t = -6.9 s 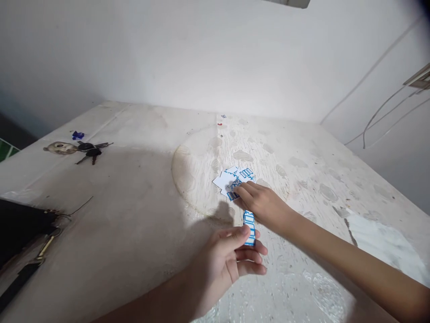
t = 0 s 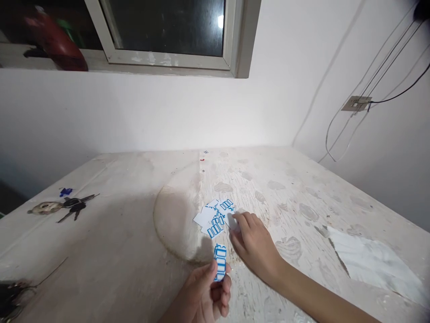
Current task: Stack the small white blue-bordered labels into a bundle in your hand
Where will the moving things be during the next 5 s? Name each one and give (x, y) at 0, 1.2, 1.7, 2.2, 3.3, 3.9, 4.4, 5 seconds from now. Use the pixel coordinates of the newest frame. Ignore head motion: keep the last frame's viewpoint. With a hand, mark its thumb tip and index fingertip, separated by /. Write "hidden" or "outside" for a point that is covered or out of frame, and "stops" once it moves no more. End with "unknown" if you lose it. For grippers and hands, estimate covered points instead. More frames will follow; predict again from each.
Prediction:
bundle of blue-bordered labels: (220, 263) (220, 263) (223, 264) (225, 268) (228, 272) (223, 271) (224, 270) (228, 281)
small white blue-bordered label: (232, 221) (237, 220) (227, 267) (227, 276) hidden hidden hidden hidden
small white blue-bordered label: hidden hidden (236, 223) (236, 223) (236, 223) (236, 222) (237, 229) (229, 269)
left hand: (218, 260)/(228, 271) (220, 259)/(230, 272) (221, 263)/(233, 280) (222, 263)/(234, 283) (225, 263)/(242, 288) (232, 268)/(236, 295) (234, 268)/(237, 294) (237, 278)/(242, 303)
right hand: (236, 229)/(231, 221) (242, 219)/(237, 213) (231, 250)/(231, 250) (229, 261)/(228, 263) (230, 269)/(224, 239) (244, 226)/(238, 220) (240, 226)/(236, 226) (231, 262)/(224, 261)

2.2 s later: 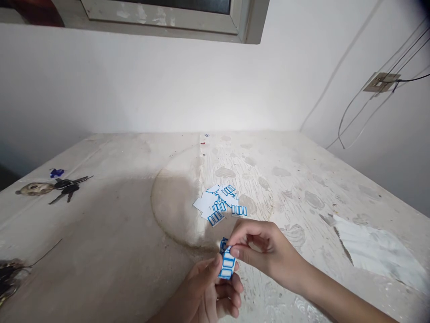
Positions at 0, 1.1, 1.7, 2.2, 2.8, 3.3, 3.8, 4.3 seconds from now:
bundle of blue-bordered labels: (225, 256) (229, 261) (224, 259) (224, 257) (228, 267) (232, 267) (231, 270) (233, 267)
small white blue-bordered label: (239, 211) (239, 211) (238, 209) (240, 216) (230, 259) (232, 261) hidden hidden
left hand: (222, 252)/(235, 271) (226, 252)/(244, 276) (233, 257)/(236, 281) (235, 257)/(237, 280) (238, 265)/(241, 288) (241, 272)/(247, 290) (242, 278)/(252, 297) (239, 268)/(248, 297)
right hand: (230, 250)/(229, 252) (231, 258)/(226, 227) (245, 213)/(239, 207) (242, 213)/(238, 213) (232, 249)/(225, 249) (231, 258)/(223, 251) (233, 263)/(222, 257) (238, 266)/(230, 262)

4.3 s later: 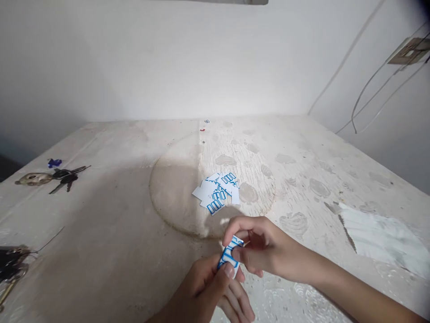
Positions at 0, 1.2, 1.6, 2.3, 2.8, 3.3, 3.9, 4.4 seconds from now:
bundle of blue-bordered labels: (230, 256) (219, 244) (217, 244) (221, 251) (223, 252) (222, 249) (226, 254) (217, 250)
small white blue-bordered label: (234, 196) (229, 193) (236, 198) (221, 256) (223, 255) (222, 252) hidden hidden
left hand: (236, 258)/(244, 283) (215, 236)/(234, 249) (214, 235)/(232, 250) (214, 236)/(238, 267) (219, 240)/(235, 265) (221, 241)/(229, 268) (222, 243)/(234, 285) (218, 244)/(235, 261)
right hand: (235, 256)/(227, 251) (233, 202)/(227, 195) (242, 209)/(234, 202) (231, 241)/(225, 235) (227, 239)/(226, 243) (227, 239)/(232, 250) (225, 239)/(228, 226) (237, 193)/(235, 193)

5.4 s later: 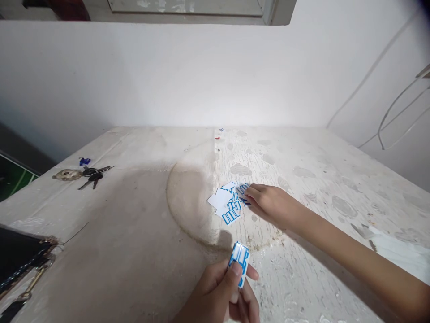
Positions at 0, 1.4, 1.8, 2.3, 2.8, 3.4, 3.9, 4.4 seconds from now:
bundle of blue-bordered labels: (239, 264) (244, 270) (246, 269) (250, 276) (251, 277) (252, 280) (252, 277) (255, 282)
small white blue-bordered label: (246, 196) (253, 242) (251, 264) (252, 273) (252, 275) hidden hidden hidden
left hand: (243, 255)/(257, 279) (248, 260)/(257, 271) (265, 283)/(269, 271) (270, 295)/(272, 297) (268, 291)/(274, 302) (263, 297)/(276, 286) (264, 298)/(275, 283) (249, 266)/(265, 311)
right hand: (249, 201)/(251, 204) (260, 236)/(252, 239) (258, 251)/(247, 248) (258, 257)/(247, 259) (260, 260)/(246, 259) (260, 260)/(243, 263) (258, 262)/(245, 244) (262, 268)/(247, 258)

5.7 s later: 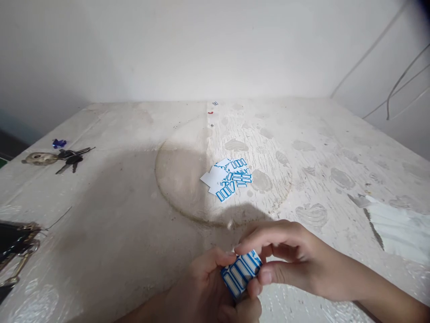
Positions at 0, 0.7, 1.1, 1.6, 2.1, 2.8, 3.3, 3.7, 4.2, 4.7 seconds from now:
bundle of blue-bordered labels: (242, 273) (245, 258) (248, 258) (244, 246) (250, 248) (249, 256) (250, 260) (249, 260) (248, 258) (258, 254)
left hand: (237, 253)/(253, 293) (242, 245)/(262, 273) (262, 294)/(256, 274) (244, 261)/(246, 235) (251, 268)/(244, 236) (240, 259)/(243, 269) (238, 265)/(242, 254) (238, 263)/(241, 253) (236, 261)/(239, 254) (252, 268)/(249, 258)
right hand: (257, 275)/(239, 257) (253, 249)/(243, 245) (254, 244)/(253, 243) (251, 244)/(243, 235) (256, 246)/(241, 246) (258, 259)/(252, 272) (257, 262)/(252, 272) (257, 264)/(255, 280) (254, 260)/(247, 271) (259, 252)/(259, 264)

